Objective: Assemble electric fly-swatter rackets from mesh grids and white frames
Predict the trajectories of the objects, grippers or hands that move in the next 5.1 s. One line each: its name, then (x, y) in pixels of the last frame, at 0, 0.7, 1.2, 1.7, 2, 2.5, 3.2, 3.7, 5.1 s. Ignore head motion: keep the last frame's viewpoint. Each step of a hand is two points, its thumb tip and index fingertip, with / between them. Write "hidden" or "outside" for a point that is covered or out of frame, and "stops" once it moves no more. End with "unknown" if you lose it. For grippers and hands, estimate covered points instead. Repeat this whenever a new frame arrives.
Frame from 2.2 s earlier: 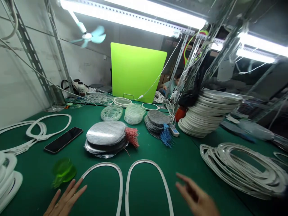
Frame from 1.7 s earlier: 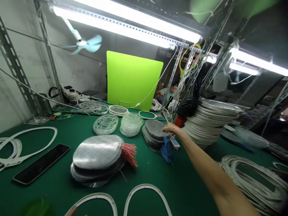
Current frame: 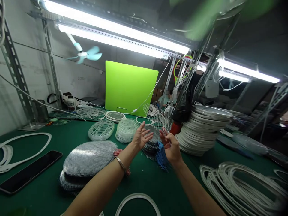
diamond mesh with blue wire: (155, 123) outside outside outside outside outside outside outside outside
left hand: (145, 123)/(146, 127) (131, 176)/(135, 185) outside/(124, 207) outside outside outside outside outside outside
right hand: (165, 134)/(168, 138) outside outside outside outside outside outside outside outside

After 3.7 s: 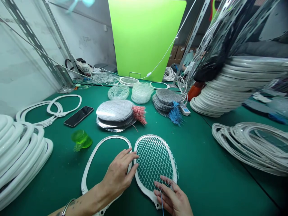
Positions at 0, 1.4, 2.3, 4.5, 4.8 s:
diamond mesh with blue wire: (158, 164) (155, 159) (154, 162) stops
clear ribbed plastic spacer grid: hidden hidden hidden (176, 154) (160, 164)
left hand: (136, 164)/(140, 156) (153, 173)/(154, 155) outside (145, 163)/(148, 158) (148, 135)/(148, 134)
right hand: (162, 176)/(162, 176) (155, 186)/(150, 163) (158, 199)/(151, 163) (172, 181)/(176, 191) (160, 187)/(162, 197)

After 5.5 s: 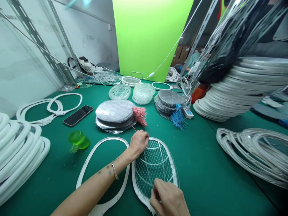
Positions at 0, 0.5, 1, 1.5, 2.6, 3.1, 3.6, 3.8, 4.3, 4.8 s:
white racket frame: (154, 170) (154, 170) (154, 170) (154, 170) (154, 170) (158, 172) (195, 179) stops
white racket frame: (104, 172) (104, 172) (104, 172) (104, 172) (104, 172) (104, 172) (107, 157) (127, 153) (138, 140) (138, 140)
diamond mesh with blue wire: (154, 169) (154, 169) (154, 169) (154, 169) (154, 169) (158, 170) (190, 158) stops
clear ribbed plastic spacer grid: (157, 167) (156, 166) (154, 167) (155, 170) (154, 169) (159, 171) (191, 181) stops
left hand: (146, 137)/(148, 139) (147, 138)/(147, 139) (148, 145)/(150, 142) (153, 189)/(155, 183) outside/(157, 204) (151, 189)/(153, 160) (140, 168)/(143, 146) (150, 158)/(156, 147) (178, 100)/(174, 103) (178, 92)/(177, 99)
right hand: (157, 189)/(156, 196) (157, 189)/(156, 196) (154, 190)/(155, 197) outside (160, 200)/(168, 205) (169, 201)/(172, 172) (200, 151)/(196, 145) (179, 99)/(181, 102) (178, 99)/(180, 100) unknown

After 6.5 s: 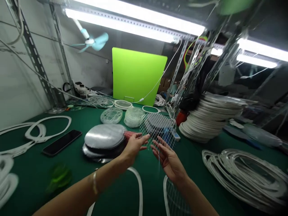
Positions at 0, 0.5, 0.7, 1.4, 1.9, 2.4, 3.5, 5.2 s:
white racket frame: (117, 198) (119, 213) (121, 215) (120, 208) stops
diamond mesh with blue wire: (158, 131) (138, 203) (138, 209) (125, 204) (125, 201) (123, 202) stops
left hand: (149, 138)/(143, 133) outside/(114, 215) outside outside/(97, 200) (121, 212)/(124, 187) (125, 212)/(126, 187) outside unknown
right hand: (161, 144)/(160, 139) outside/(145, 212) outside outside/(130, 215) outside outside outside/(121, 206) unknown

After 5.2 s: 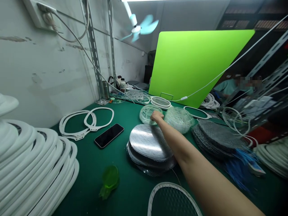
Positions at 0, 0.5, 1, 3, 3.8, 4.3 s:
clear ribbed plastic spacer grid: hidden (172, 150) outside outside outside outside

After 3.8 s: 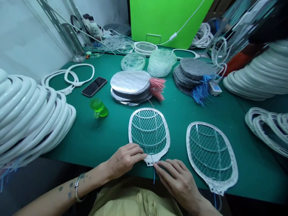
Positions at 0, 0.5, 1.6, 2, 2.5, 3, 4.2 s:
fine silver mesh with red wire: hidden hidden (129, 80) (129, 80) (127, 78) (128, 79) (157, 144)
left hand: (141, 156)/(147, 157) (141, 157)/(147, 157) (139, 97)/(138, 90) (137, 82)/(133, 77) (143, 83)/(135, 71) (141, 83)/(136, 78) (137, 143)/(150, 142)
right hand: (162, 170)/(154, 165) (158, 167)/(156, 166) (166, 132)/(165, 123) (150, 74)/(153, 74) (148, 68)/(152, 69) (149, 66)/(153, 74) unknown

